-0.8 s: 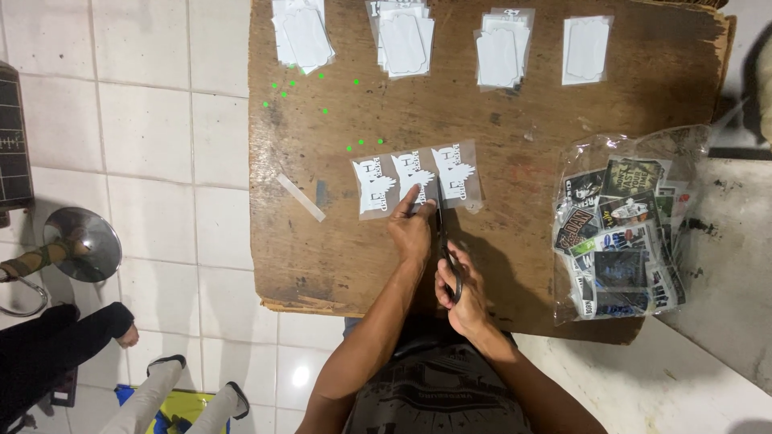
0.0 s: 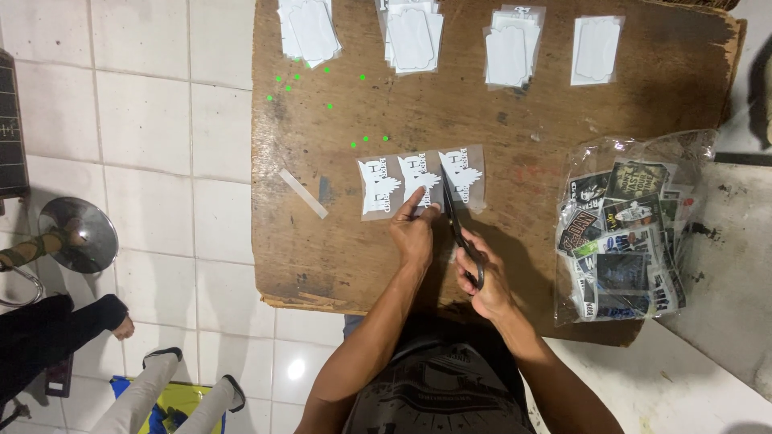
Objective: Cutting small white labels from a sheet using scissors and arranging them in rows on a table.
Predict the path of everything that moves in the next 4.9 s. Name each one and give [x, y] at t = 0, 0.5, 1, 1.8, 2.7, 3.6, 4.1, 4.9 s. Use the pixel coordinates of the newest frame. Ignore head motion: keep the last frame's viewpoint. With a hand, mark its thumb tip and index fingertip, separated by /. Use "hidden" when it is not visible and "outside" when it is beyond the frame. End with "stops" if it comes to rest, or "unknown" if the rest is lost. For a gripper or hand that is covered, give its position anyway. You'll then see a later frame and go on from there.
black scissors: [456, 229] [461, 219] [457, 219] [506, 190] [444, 252] [455, 233] [466, 228] [458, 219]
white label on clear backing: [379, 186] [380, 190] [380, 192] [416, 185] [415, 186] [415, 188] stops
white label on clear backing: [419, 180] [421, 186] [419, 187] [457, 184] [456, 179] [457, 181] [462, 188] [461, 188]
left hand: [438, 208]/[421, 190] [436, 216]/[419, 197] [436, 218]/[419, 198] [428, 213]/[413, 195] [434, 211]/[418, 197] [436, 218]/[416, 201] [433, 221]/[416, 200] [430, 225]/[412, 202]
right hand: [460, 248]/[461, 232] [468, 241]/[466, 223] [461, 242]/[462, 223] [488, 212]/[513, 189] [447, 280]/[447, 262] [460, 256]/[461, 238] [476, 256]/[474, 235] [461, 248]/[463, 225]

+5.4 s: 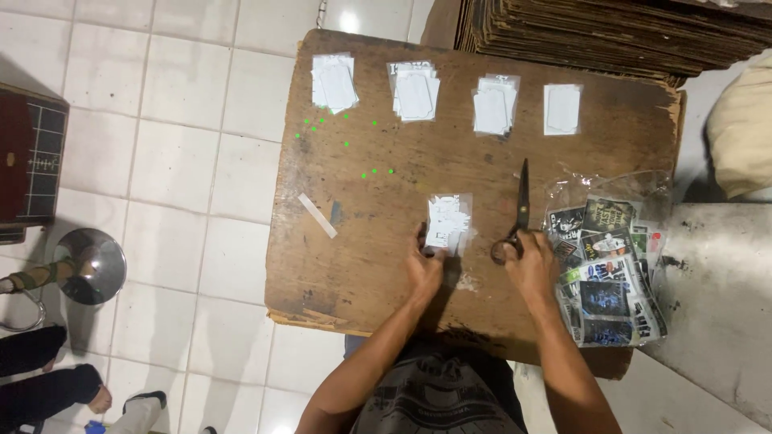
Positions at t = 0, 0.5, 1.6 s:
white label on clear backing: [445, 222] [445, 222] [350, 116]
left hand: [448, 249]/[423, 222] [441, 251]/[424, 226] [341, 186]/[327, 180]
right hand: [505, 248]/[518, 234] [453, 220]/[458, 196] [356, 82]/[359, 74]

